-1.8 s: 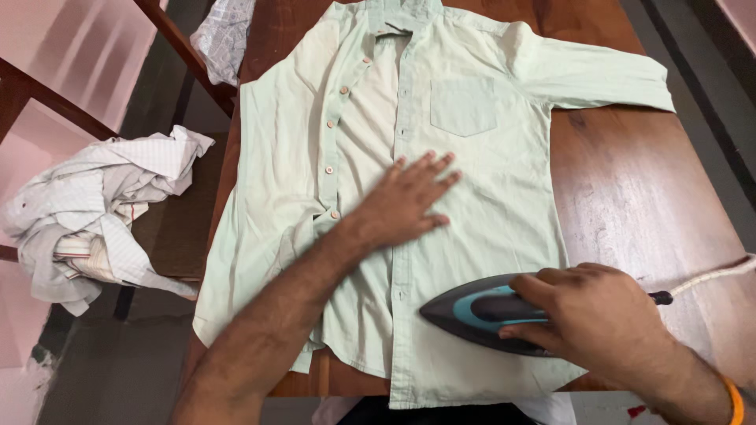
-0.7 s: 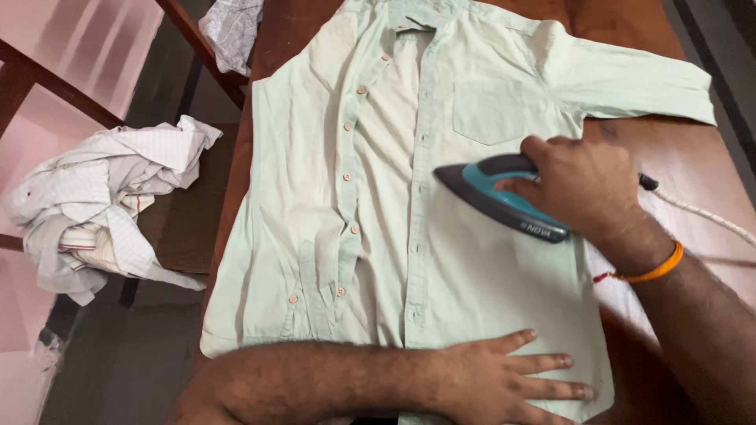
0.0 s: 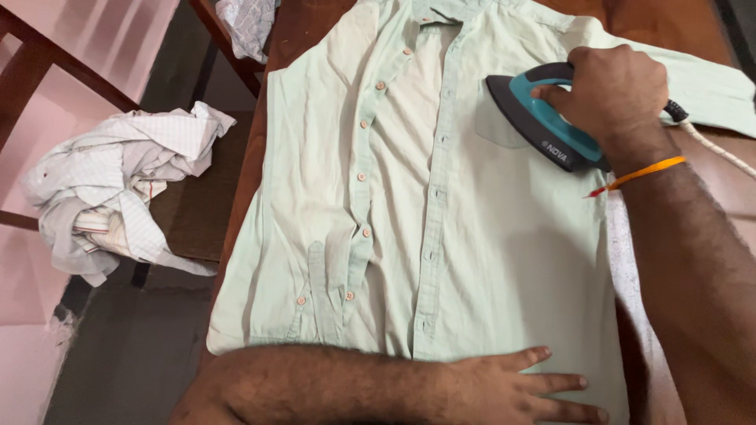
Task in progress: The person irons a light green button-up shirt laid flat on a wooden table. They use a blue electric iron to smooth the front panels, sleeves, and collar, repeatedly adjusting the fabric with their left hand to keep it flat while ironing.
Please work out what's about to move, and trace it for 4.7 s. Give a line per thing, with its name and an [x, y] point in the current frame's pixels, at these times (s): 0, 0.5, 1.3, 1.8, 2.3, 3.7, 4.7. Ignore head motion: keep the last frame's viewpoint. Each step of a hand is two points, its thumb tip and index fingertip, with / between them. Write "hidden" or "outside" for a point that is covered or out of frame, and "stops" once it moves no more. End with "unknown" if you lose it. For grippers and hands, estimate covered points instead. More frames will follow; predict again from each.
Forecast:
blue and black electric iron: [558, 114] [543, 153] [552, 111] [562, 87] [571, 75] [586, 77] [606, 74]
left hand: outside [543, 408]/[595, 359] [510, 352]/[542, 292] stops
right hand: [535, 97]/[577, 73] [522, 145]/[559, 123] [533, 82]/[580, 69] [551, 46]/[581, 35] [560, 34]/[592, 26] [583, 35]/[610, 18] [606, 26]/[627, 28]

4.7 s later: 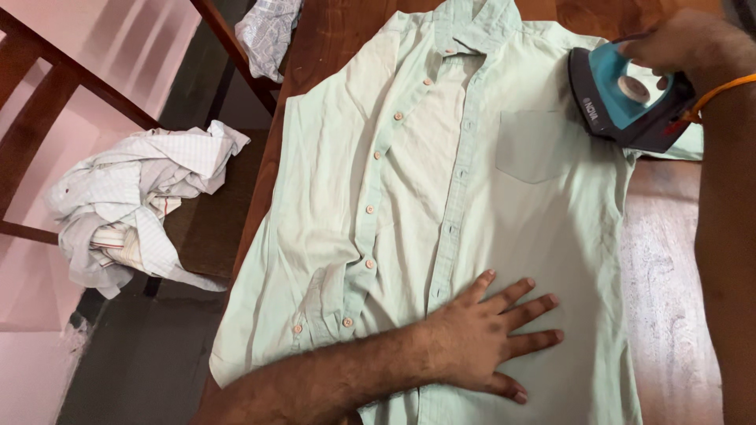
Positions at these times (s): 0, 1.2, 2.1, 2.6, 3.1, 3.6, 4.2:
blue and black electric iron: [626, 97] [573, 133] [553, 143] [558, 129] [546, 202] [528, 250] [533, 213]
right hand: [627, 49]/[648, 50] [551, 125]/[558, 89] [529, 128]/[563, 102] [528, 123]/[566, 87] [523, 209]/[551, 174] [508, 258]/[539, 223] [511, 213]/[547, 182]

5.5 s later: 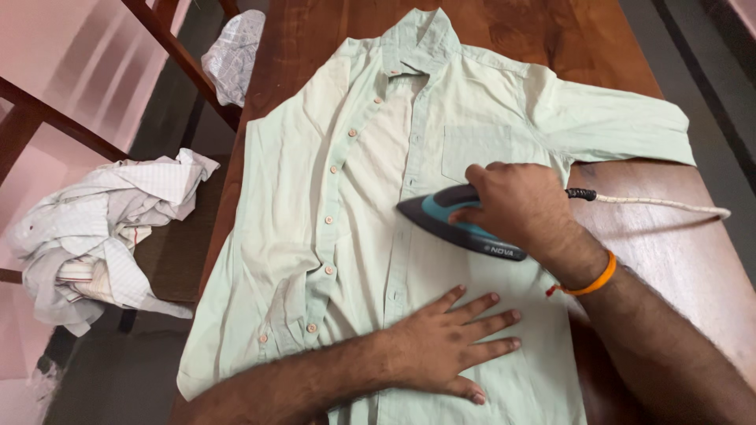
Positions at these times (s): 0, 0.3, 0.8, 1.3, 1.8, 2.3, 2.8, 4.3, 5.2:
blue and black electric iron: [472, 220] [475, 213] [481, 192] [485, 208] [501, 282] [497, 267] [496, 181] [499, 303] [489, 256]
left hand: [481, 405]/[514, 343] [482, 402]/[515, 342] [486, 406]/[515, 345] [486, 402]/[516, 344] [484, 413]/[515, 360] outside/[513, 366] outside/[508, 365] outside/[513, 386] outside/[549, 404]
right hand: [454, 219]/[485, 193] [455, 211]/[485, 186] [458, 182]/[493, 162] [461, 202]/[491, 180] [481, 287]/[506, 254] [474, 264]/[511, 240] [471, 170]/[510, 153] [480, 309]/[507, 275] [463, 258]/[501, 230]

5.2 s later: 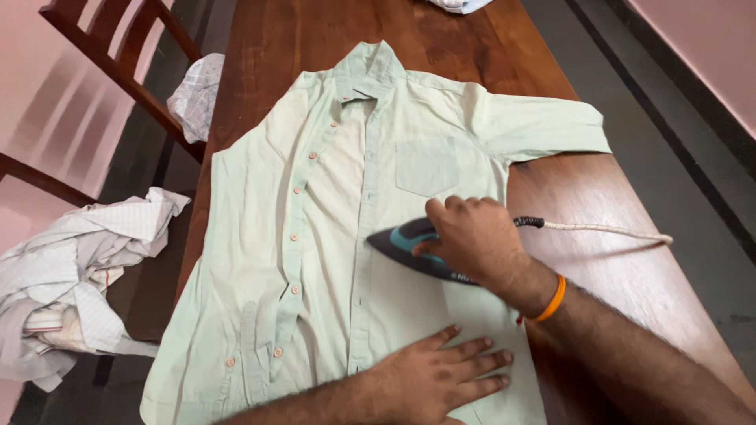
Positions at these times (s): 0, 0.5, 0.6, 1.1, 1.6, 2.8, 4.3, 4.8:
blue and black electric iron: [437, 248] [433, 217] [432, 216] [441, 215] [442, 179] [449, 258] [447, 246] [458, 272]
left hand: outside/[504, 379] [461, 399]/[498, 374] [458, 406]/[486, 351] [418, 296]/[388, 237] [416, 296]/[390, 237] [393, 317]/[362, 246] [379, 306]/[356, 241] [329, 253]/[312, 229]
right hand: [415, 252]/[446, 223] [411, 218]/[440, 194] [410, 218]/[438, 194] [417, 212]/[448, 188] [420, 169]/[456, 146] [428, 257]/[460, 230] [428, 255]/[458, 224] [441, 283]/[467, 249]

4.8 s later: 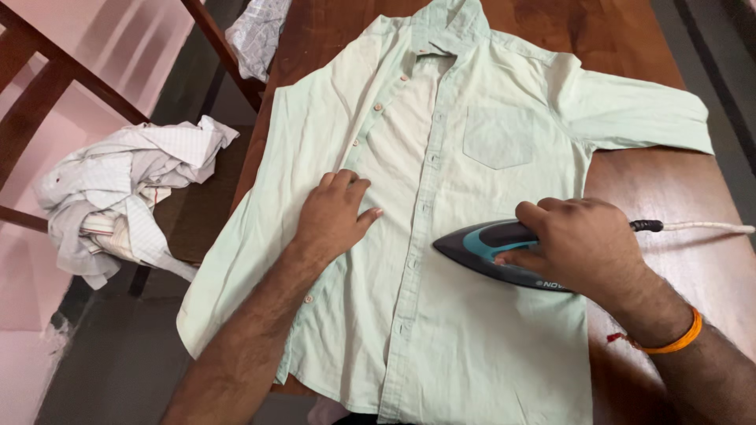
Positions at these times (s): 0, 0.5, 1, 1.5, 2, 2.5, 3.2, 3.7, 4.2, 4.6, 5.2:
blue and black electric iron: [520, 253] [561, 253] [664, 250] [675, 259] [723, 252] [554, 271] [641, 238] [632, 233] [574, 223] [476, 195] [488, 147]
light green button-up shirt: [417, 215] [443, 219] [462, 218] [466, 230] [477, 232] [482, 233] [503, 235] [514, 237] [488, 196] stops
left hand: [377, 213]/[362, 186] [338, 193]/[343, 182] [321, 180]/[327, 163] [445, 330]/[465, 278] [624, 378]/[650, 308] outside/[588, 395] outside/[675, 388] [442, 221]/[439, 176] [399, 197]/[396, 154] [396, 181]/[396, 138] [399, 161]/[401, 122]
right hand: [499, 261]/[534, 230] [536, 248]/[581, 228] [643, 235]/[679, 233] [644, 245]/[704, 236] [613, 223]/[690, 206] [472, 263]/[511, 231] [563, 224]/[611, 204] [585, 218]/[639, 192] [537, 223]/[583, 203] [456, 212]/[490, 188] [475, 165]/[508, 145]

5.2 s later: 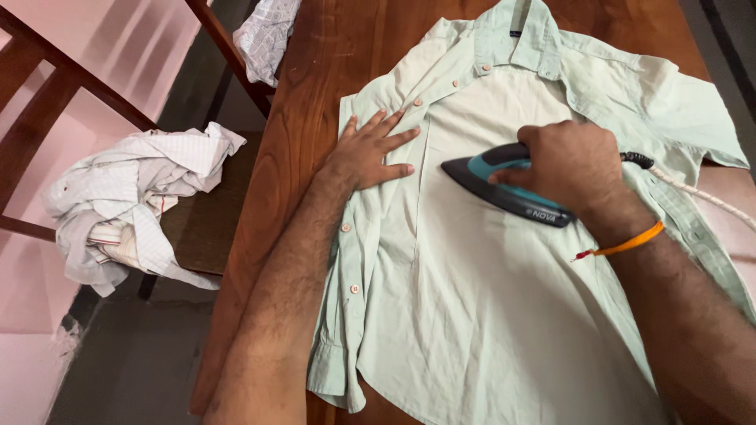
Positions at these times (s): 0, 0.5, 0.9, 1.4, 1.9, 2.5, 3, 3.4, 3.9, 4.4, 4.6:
blue and black electric iron: [522, 183] [522, 287] [519, 306] [512, 190] [510, 196] [567, 208] [567, 208] [567, 208] [567, 208] [583, 181] [562, 171]
light green button-up shirt: [514, 210] [514, 210] [514, 210] [514, 210] [514, 210] [514, 210] [536, 234] [557, 226] stops
left hand: [413, 173]/[415, 131] [411, 168]/[413, 130] [406, 166]/[414, 127] [404, 164]/[413, 127] [419, 167]/[418, 133] [423, 196]/[416, 149] [440, 197]/[436, 150] [460, 191]/[456, 144] [452, 184]/[453, 141] [449, 179]/[453, 140] [443, 166]/[453, 139]
right hand: [494, 182]/[529, 160] [490, 288]/[524, 253] [489, 303]/[528, 269] [482, 180]/[524, 157] [483, 183]/[525, 156] [593, 227]/[598, 221] [611, 206]/[628, 171] [636, 200]/[660, 162] [646, 222]/[661, 214] [576, 162]/[590, 139] [562, 154]/[566, 133]

